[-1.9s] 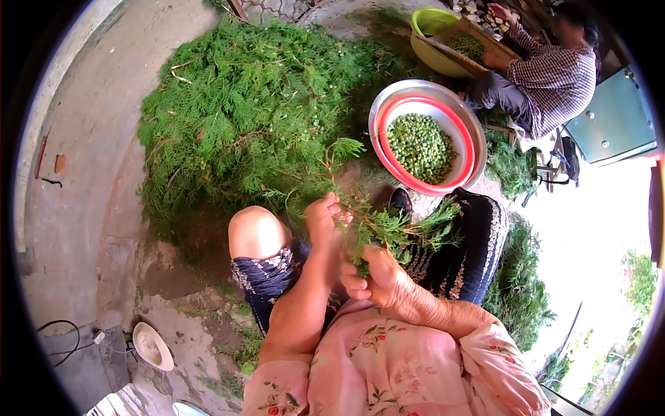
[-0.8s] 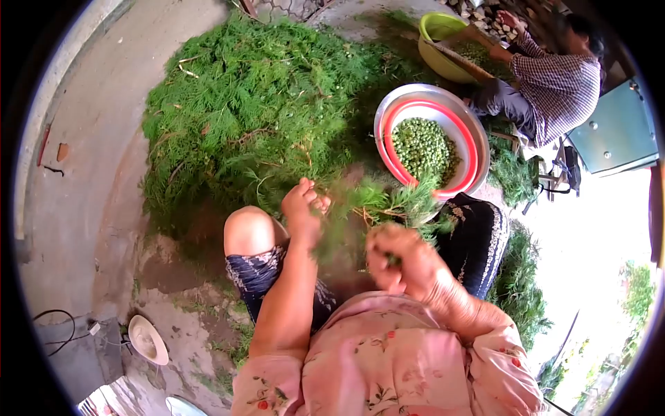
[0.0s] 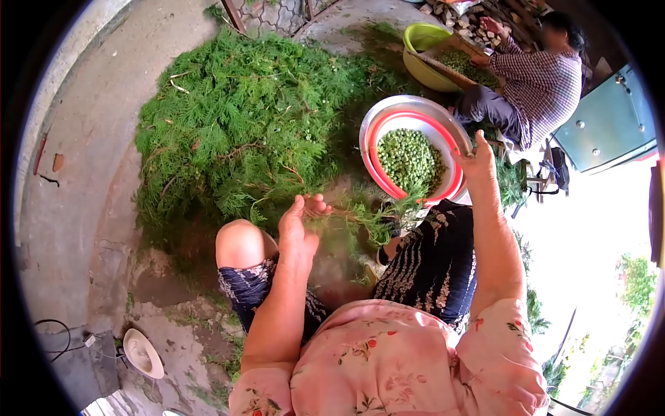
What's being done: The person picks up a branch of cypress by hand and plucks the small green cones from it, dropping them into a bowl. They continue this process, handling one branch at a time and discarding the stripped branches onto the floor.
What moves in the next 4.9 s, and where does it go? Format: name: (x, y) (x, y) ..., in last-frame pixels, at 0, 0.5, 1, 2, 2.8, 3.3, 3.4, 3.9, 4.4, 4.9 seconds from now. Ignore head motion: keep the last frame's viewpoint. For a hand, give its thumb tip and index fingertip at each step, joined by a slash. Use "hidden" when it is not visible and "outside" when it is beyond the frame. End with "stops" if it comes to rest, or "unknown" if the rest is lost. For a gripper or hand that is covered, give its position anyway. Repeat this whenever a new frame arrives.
cypress branch with green cones: (317, 203) (312, 199) (317, 198) (322, 195) (308, 189) (309, 163) (318, 163) (366, 160) (357, 173) (326, 178)
left hand: (298, 194)/(309, 197) (298, 190)/(311, 189) (306, 187)/(319, 183) (312, 193)/(318, 192) (324, 194)/(323, 191) (340, 221)/(336, 203) (346, 224)/(343, 203) (288, 194)/(282, 184) (315, 198)/(316, 192) (339, 218)/(339, 192)
right hand: (459, 145)/(468, 135) (474, 151)/(477, 143) (337, 234)/(335, 219) (320, 222)/(321, 213) (432, 160)/(436, 150) (320, 190)/(324, 183) (326, 185)/(334, 175) (381, 155)/(380, 166) (372, 173)/(378, 165) (345, 182)/(340, 190)

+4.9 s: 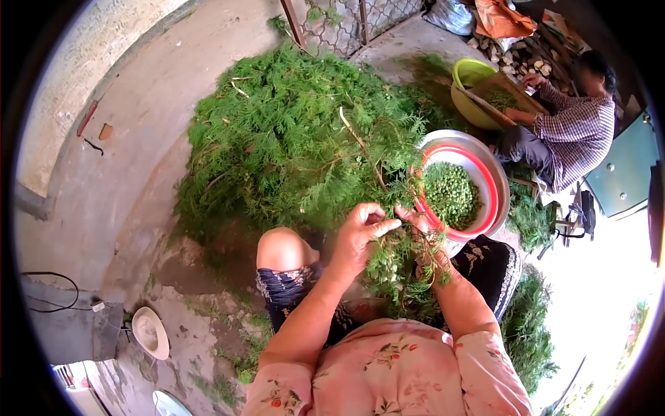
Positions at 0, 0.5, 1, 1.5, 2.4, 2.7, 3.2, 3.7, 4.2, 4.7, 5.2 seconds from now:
cypress branch with green cones: (382, 198) (363, 217) (373, 219) (377, 220) (380, 223) (377, 222) stops
left hand: (389, 235)/(394, 211) (359, 225)/(358, 218) (370, 234)/(379, 226) (380, 240)/(382, 237) (383, 232)/(383, 228) (373, 221)/(373, 225) (371, 221)/(372, 217) (363, 216)/(364, 214) (359, 220)/(355, 212) (362, 217)/(363, 210) (371, 220)/(375, 216)
right hand: (400, 204)/(392, 211) (393, 231)/(390, 220) (382, 226)/(389, 206) (387, 224)/(386, 213) (394, 209)/(390, 200) (422, 192)/(416, 186) (399, 219)/(396, 201) (434, 191)/(431, 193) (401, 199)/(394, 199) (393, 206)/(384, 204) (371, 230)/(374, 207)

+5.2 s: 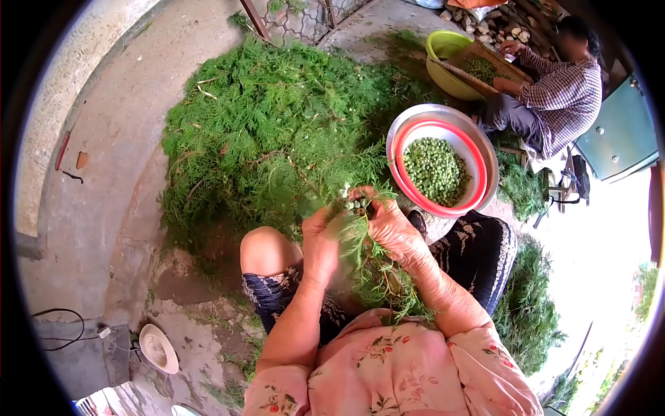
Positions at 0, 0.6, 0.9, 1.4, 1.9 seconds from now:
left hand: (345, 212)/(350, 207) (344, 213)/(350, 204) (346, 215)/(347, 207) (340, 208)/(343, 219) (331, 207)/(336, 219)
right hand: (345, 223)/(347, 198) (357, 221)/(351, 201) (359, 223)/(351, 207) (378, 203)/(369, 203) (406, 192)/(404, 188)

